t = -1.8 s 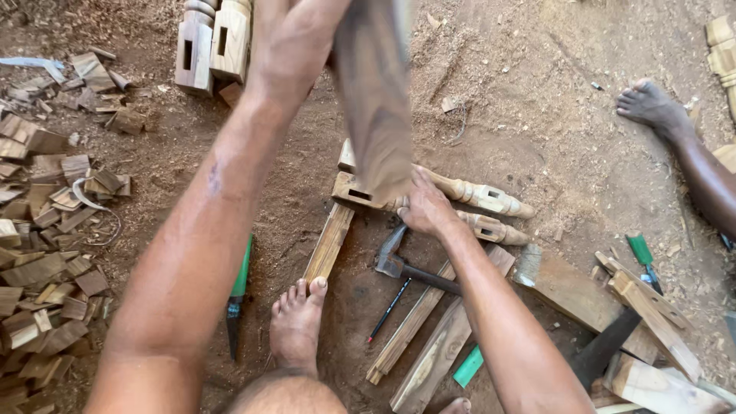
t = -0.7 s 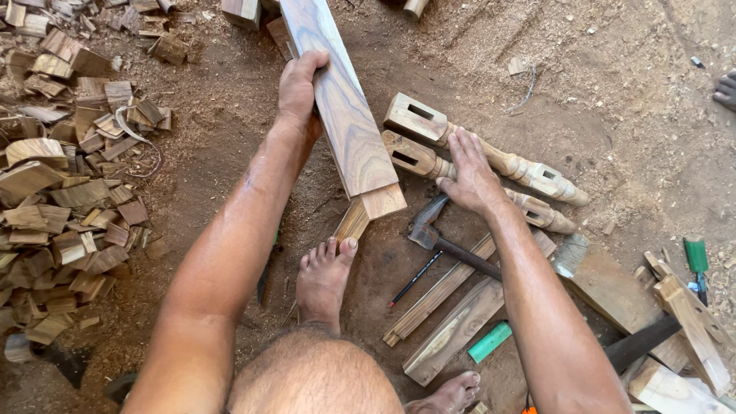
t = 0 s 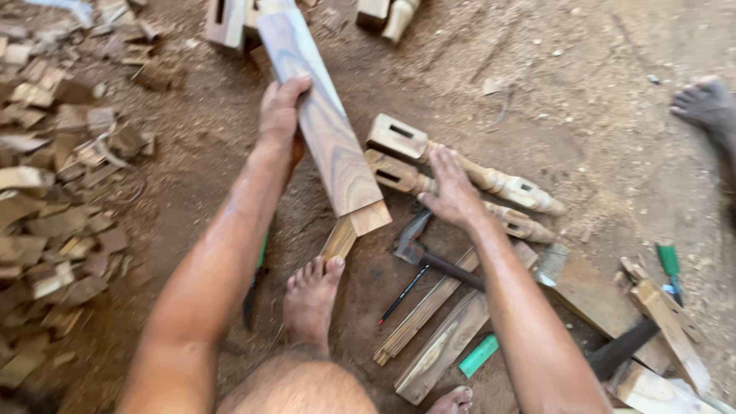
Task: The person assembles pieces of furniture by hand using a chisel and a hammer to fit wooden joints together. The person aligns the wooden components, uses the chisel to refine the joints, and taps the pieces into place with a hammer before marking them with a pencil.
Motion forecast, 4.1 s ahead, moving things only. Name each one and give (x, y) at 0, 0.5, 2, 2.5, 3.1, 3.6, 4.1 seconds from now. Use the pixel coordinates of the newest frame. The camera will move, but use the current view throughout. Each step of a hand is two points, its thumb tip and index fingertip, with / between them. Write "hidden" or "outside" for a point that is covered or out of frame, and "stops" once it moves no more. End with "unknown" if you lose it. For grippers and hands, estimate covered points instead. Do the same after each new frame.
flat wooden rail with tenons: (322, 115) (418, 11) (496, 77) (494, 73) (473, 86) (450, 202) (410, 249)
black pencil with red tip: (404, 294) (404, 294) (404, 294) (404, 294) (404, 294) (404, 294) (420, 282)
left hand: (306, 77)/(301, 76) (431, 59)/outside (457, 121)/(480, 63) (457, 115)/(489, 42) (437, 125)/(453, 83) (426, 173)/(437, 152) (390, 242)/(415, 208)
right hand: (422, 197)/(437, 150) (418, 203)/(432, 152) (418, 203)/(433, 153) (415, 203)/(431, 155) (413, 202)/(429, 153) (450, 246)/(448, 246) (407, 297)/(417, 298)

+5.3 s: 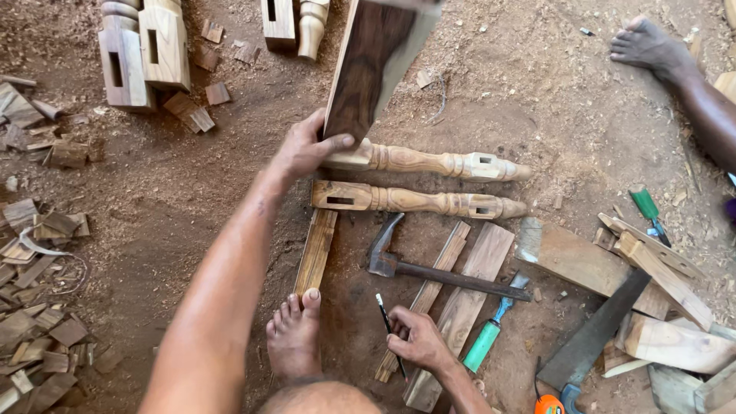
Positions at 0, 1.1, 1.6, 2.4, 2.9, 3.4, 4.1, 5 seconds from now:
flat wooden rail with tenons: (374, 63) (352, 52) (357, 58) (357, 62) (505, 254) (433, 332) (452, 340) (616, 326)
turned wooden leg with mortises: (423, 162) (426, 149) (430, 150) (430, 150) (436, 183) (431, 201) (463, 203) (718, 204)
black pencil with red tip: (390, 334) (395, 189) (382, 183) (392, 183) (459, 190) (450, 277) (484, 335) hidden
left hand: (352, 142)/(346, 121) (353, 94)/(340, 105) (357, 97)/(346, 110) (359, 98)/(348, 110) (386, 203)/(368, 184) (339, 225)/(333, 181) (409, 244)/(409, 186) outside
right hand: (393, 339)/(394, 332) (391, 197)/(393, 178) (373, 184)/(373, 171) (391, 191)/(390, 177) (536, 214)/(475, 205) (437, 316)/(434, 281) (468, 339)/(455, 307) (674, 325)/(653, 281)

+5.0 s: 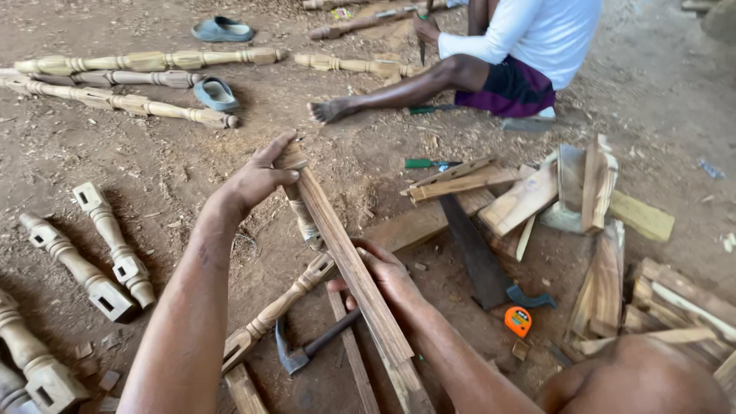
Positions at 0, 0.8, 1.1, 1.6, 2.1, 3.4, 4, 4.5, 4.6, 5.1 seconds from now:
flat wooden rail with tenons: (357, 276) (358, 326) (346, 359) (344, 355) (344, 355) (358, 294) (358, 314) (346, 309) stops
turned wooden leg with mortises: (299, 201) (316, 228) (315, 262) (311, 262) (310, 260) (256, 304) (261, 323) (269, 339) (270, 338) (274, 335)
black pencil with red tip: hidden (368, 299) (355, 321) (356, 324) (354, 321) (380, 288) (383, 312) (373, 306) stops
left hand: (297, 181)/(296, 131) (319, 249)/(318, 204) (315, 274)/(324, 238) (310, 282)/(317, 243) (300, 273)/(320, 236) (240, 384)/(219, 365) outside outside outside outside
right hand: (368, 249)/(350, 239) (362, 341)/(351, 304) (349, 373)/(342, 325) (345, 373)/(342, 326) (347, 371)/(342, 324) (357, 325)/(372, 287) (364, 355)/(374, 314) (357, 352)/(365, 311) stops

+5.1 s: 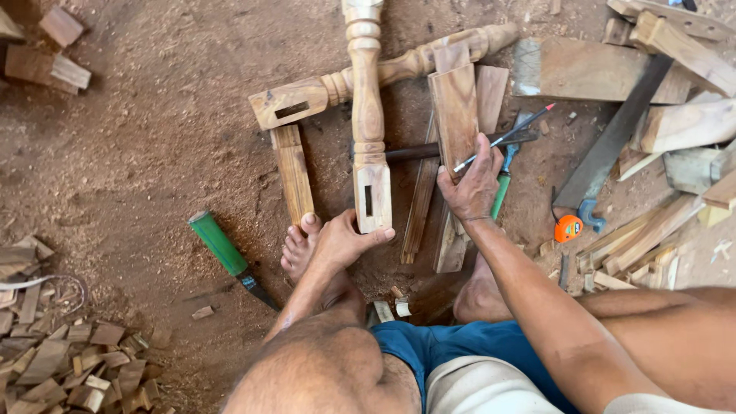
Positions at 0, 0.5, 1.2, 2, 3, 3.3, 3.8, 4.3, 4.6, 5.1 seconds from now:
flat wooden rail with tenons: (457, 115) (458, 117) (458, 114) (460, 90) (461, 89) (458, 88) (468, 97) (485, 150) (387, 184) (374, 186)
turned wooden leg with mortises: (367, 103) (370, 105) (372, 105) outside outside outside outside stops
black pencil with red tip: (504, 137) (507, 139) (506, 141) (508, 118) (504, 115) (499, 115) (475, 135) (506, 148) (546, 153) (534, 141)
left hand: (391, 235)/(368, 220) (394, 238)/(371, 223) (395, 238)/(369, 222) (239, 101)/(205, 72) outside outside (459, 132)/(421, 74) (435, 176)/(435, 100) (376, 194)/(396, 146) (369, 207)/(394, 158)
right hand: (442, 170)/(486, 134) (445, 173)/(488, 137) (446, 174)/(489, 138) (446, 152)/(491, 115) (447, 145)/(491, 108) (443, 147)/(486, 109) (446, 154)/(475, 99) (490, 144)/(496, 119) (508, 176)/(527, 161) (512, 160)/(524, 150)

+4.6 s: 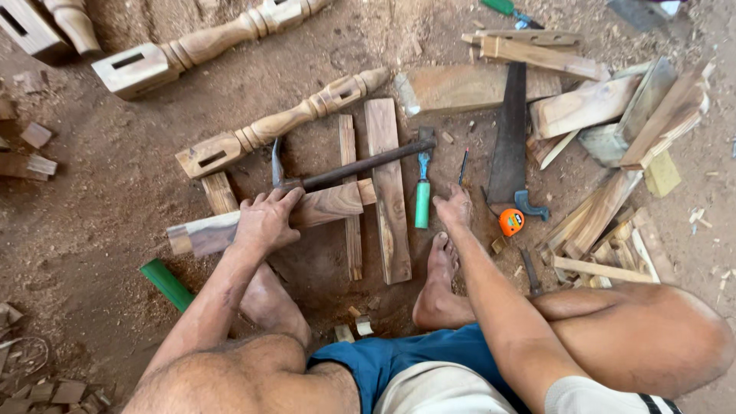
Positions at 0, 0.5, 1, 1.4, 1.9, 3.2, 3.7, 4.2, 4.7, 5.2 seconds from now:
flat wooden rail with tenons: (276, 216) (276, 224) (272, 221) (274, 213) (281, 208) (380, 204) stops
black pencil with red tip: (463, 169) (445, 161) (441, 179) stops
claw hammer with dark handle: (347, 170) (347, 170) (337, 166) (347, 148) (630, 97) hidden (614, 132) (618, 138) (612, 134) (682, 133)
narrow wooden strip: (351, 198) (351, 198) (351, 198) (351, 198) (351, 198) (351, 198) (331, 206) (371, 255) (364, 297) (414, 264)
left hand: (293, 232)/(300, 189) (295, 246)/(307, 200) (292, 244)/(302, 199) (289, 234)/(308, 191) (300, 223)/(310, 178) (338, 173)/(312, 165) (349, 242)/(314, 224) (383, 270)/(372, 284) (350, 337)/(338, 315) (395, 295)/(385, 276)
right hand: (436, 197)/(451, 181) (431, 182)/(440, 171) (344, 170)/(330, 158) (363, 155)/(361, 153) (654, 127)/(670, 112) unknown

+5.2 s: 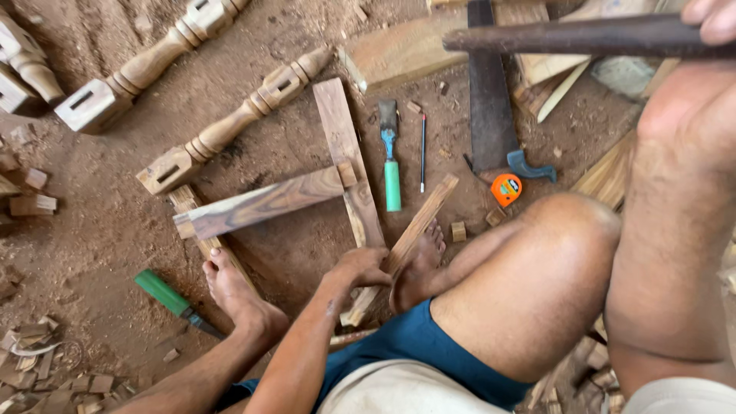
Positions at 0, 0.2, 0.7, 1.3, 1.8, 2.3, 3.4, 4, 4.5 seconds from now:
flat wooden rail with tenons: (267, 201) (267, 201) (267, 201) (265, 188) (271, 188) (287, 201) stops
claw hammer with dark handle: (621, 37) (643, 36) (636, 39) (607, 9) (625, 12) outside (690, 46) (642, 99) (641, 102)
narrow wooden strip: (403, 250) (397, 197) (381, 162) (379, 141) stops
chisel with light green handle: (390, 155) (390, 155) (390, 155) (390, 155) (390, 155) (390, 155) (333, 137) (324, 166) (336, 166)
left hand: (389, 283)/(383, 263) (399, 241)/(384, 226) (396, 194)/(371, 185) (313, 201)/(317, 155) (316, 204)/(315, 156) (346, 197)/(359, 161) (327, 108)/(299, 85) (333, 179)/(319, 161) (343, 183)/(333, 166)
right hand: (667, 39)/(665, 48) (678, 33)/(676, 44) (675, 28)/(666, 44) (648, 15)/(641, 38) outside/(666, 31) outside outside outside/(700, 99) outside/(694, 116)

